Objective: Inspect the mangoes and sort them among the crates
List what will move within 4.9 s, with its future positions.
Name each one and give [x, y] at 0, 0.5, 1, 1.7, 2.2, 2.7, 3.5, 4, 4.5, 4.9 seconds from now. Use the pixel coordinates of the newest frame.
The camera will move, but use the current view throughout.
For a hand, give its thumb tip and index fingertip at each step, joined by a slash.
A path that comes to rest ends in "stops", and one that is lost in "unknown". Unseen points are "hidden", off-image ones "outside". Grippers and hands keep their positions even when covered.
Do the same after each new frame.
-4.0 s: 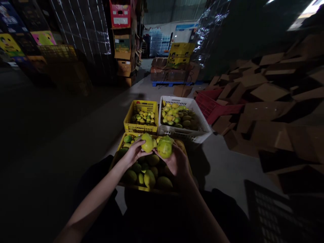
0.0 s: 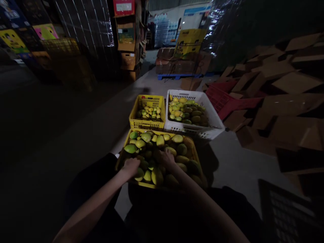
yellow oval mango: hidden [162, 149] [189, 138] [186, 140] [174, 142] [168, 144] [171, 144] [170, 147] stops
small green mango: hidden hidden hidden [151, 151] [155, 138] [154, 138] [154, 139] [155, 147] stops
left hand: [137, 169]/[140, 169] [135, 164]/[139, 166] [142, 168]/[144, 163] [152, 150]/[151, 149] [155, 137]/[155, 135] [158, 143]/[157, 132] [159, 144]/[154, 133] [154, 141]/[156, 145] stops
right hand: [161, 157]/[156, 155] [164, 151]/[163, 145] [187, 137]/[186, 139] [188, 138]/[182, 138] [177, 142]/[172, 142] [166, 149]/[171, 138] [167, 147]/[173, 137] unknown

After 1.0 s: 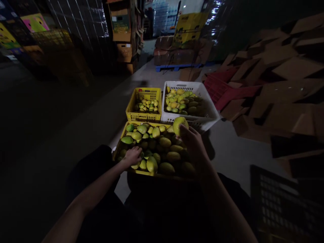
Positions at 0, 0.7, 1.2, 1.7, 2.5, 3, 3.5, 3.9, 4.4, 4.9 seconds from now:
yellow oval mango: [180, 126] [179, 128] [166, 130] [161, 133] [163, 132] [163, 135] [164, 138] [163, 138] [164, 142] [164, 141]
small green mango: hidden [147, 141] [148, 128] [147, 128] [147, 129] [149, 137] [150, 137] [150, 136] [143, 135] [143, 136]
left hand: [140, 158]/[141, 153] [148, 140]/[147, 139] [149, 127]/[149, 125] [151, 132]/[150, 121] [152, 133]/[148, 123] [148, 131]/[150, 135] [148, 132]/[152, 136] [147, 132]/[152, 135] [142, 128]/[147, 128] [141, 130]/[146, 129]
right hand: [178, 125]/[178, 127] [179, 126]/[175, 127] [168, 130]/[164, 130] [159, 137]/[163, 127] [159, 135]/[165, 126] unknown

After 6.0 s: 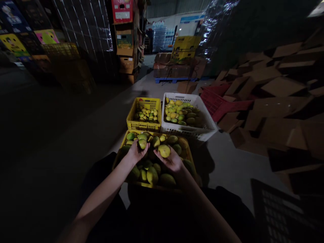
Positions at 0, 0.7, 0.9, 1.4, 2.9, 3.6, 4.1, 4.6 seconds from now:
yellow oval mango: [164, 151] [161, 147] [168, 141] [164, 141] [166, 148] [163, 151] stops
small green mango: [142, 143] [146, 137] [147, 138] [151, 141] [142, 143] [141, 144] stops
left hand: [139, 139]/[144, 138] [151, 139]/[146, 135] [153, 146]/[148, 133] [154, 148]/[148, 137] [142, 135]/[145, 134] [141, 137]/[143, 136] [141, 136]/[142, 137] [141, 139]/[142, 137]
right hand: [163, 144]/[160, 144] [162, 142]/[166, 139] [160, 144]/[168, 136] [159, 147]/[165, 136] [168, 140]/[162, 139] [162, 142]/[160, 143] stops

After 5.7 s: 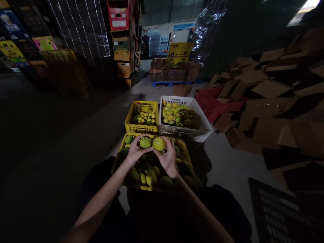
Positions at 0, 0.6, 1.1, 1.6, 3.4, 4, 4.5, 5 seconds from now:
yellow oval mango: [158, 144] [166, 147] [164, 150] [179, 149] hidden hidden hidden hidden
small green mango: [145, 142] [136, 141] [135, 143] [154, 153] hidden hidden hidden hidden
large round yellow mango: hidden hidden hidden hidden hidden hidden [185, 138] [189, 146]
left hand: [153, 148]/[147, 137] [136, 135]/[143, 131] [133, 136]/[137, 133] [149, 136]/[151, 137] [137, 170]/[140, 175] [131, 169]/[135, 172] [137, 173]/[139, 175] [134, 153]/[136, 144]
right hand: [153, 147]/[159, 138] [169, 139]/[162, 136] [169, 140]/[164, 139] [181, 142]/[178, 139] unknown

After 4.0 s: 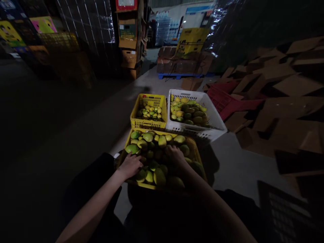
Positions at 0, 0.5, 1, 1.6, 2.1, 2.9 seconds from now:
large round yellow mango: hidden [204, 140] [209, 149] [195, 151] [184, 153] [180, 148]
mottled pale green mango: [142, 144] [142, 144] [148, 141] [158, 136] [159, 145] [161, 146]
left hand: [138, 168]/[142, 170] [144, 171]/[146, 174] [140, 150]/[142, 141] [160, 139]/[155, 132] [157, 141]/[159, 145] [163, 154]/[158, 138]
right hand: [167, 151]/[167, 148] [200, 139]/[201, 136] [208, 147]/[204, 144] unknown

